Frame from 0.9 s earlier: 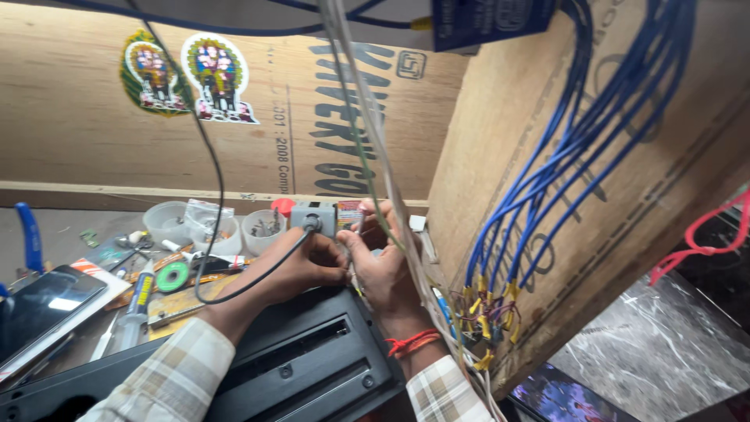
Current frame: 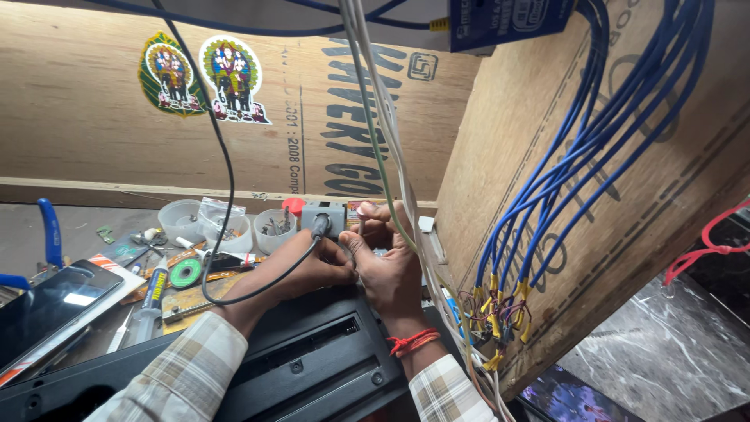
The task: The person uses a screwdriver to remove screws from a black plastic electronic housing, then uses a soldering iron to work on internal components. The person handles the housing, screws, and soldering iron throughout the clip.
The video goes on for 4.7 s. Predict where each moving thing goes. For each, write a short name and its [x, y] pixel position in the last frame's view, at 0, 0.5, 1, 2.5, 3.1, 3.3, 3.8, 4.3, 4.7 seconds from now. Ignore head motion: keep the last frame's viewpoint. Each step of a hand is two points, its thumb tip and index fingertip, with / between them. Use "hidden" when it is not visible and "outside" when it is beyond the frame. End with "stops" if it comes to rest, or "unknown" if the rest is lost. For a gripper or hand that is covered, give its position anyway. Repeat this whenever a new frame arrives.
small metal screwdriver: [359, 241] [357, 241] [363, 238] [369, 241] [379, 240] [377, 241] [378, 240] [385, 240] [377, 243]
left hand: [350, 274]/[342, 274] [353, 274]/[343, 276] [350, 270]/[344, 276] [346, 271]/[353, 269] [353, 272]/[347, 271] [351, 271]/[346, 269] [346, 252]/[324, 275] [342, 255]/[316, 277] [340, 258]/[312, 280]
right hand: [343, 234]/[360, 211] [347, 235]/[360, 212] [358, 233]/[371, 210] [363, 225]/[383, 201] [393, 212]/[408, 205] [390, 213]/[405, 203] [391, 215]/[404, 202] [397, 225]/[414, 204] [386, 225]/[402, 208]

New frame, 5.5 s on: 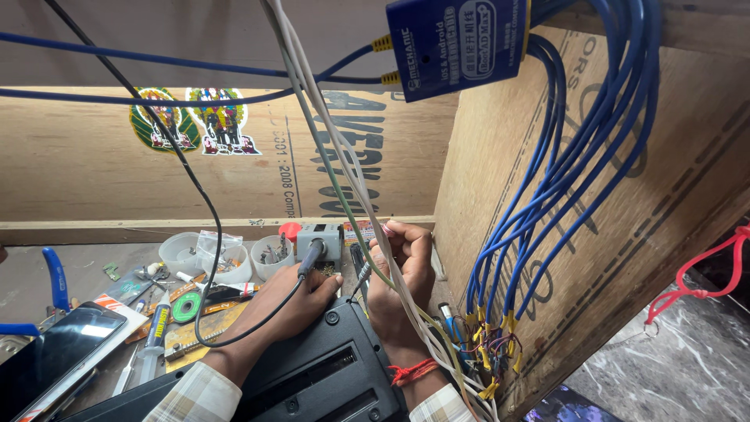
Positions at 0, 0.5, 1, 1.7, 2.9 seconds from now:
small metal screwdriver: [367, 267] [350, 273] [345, 270] [338, 263] [349, 269]
right hand: [377, 246]/[387, 227] [347, 254]/[357, 233] [337, 259]/[352, 237] [332, 267]/[337, 239] [350, 256]/[357, 228]

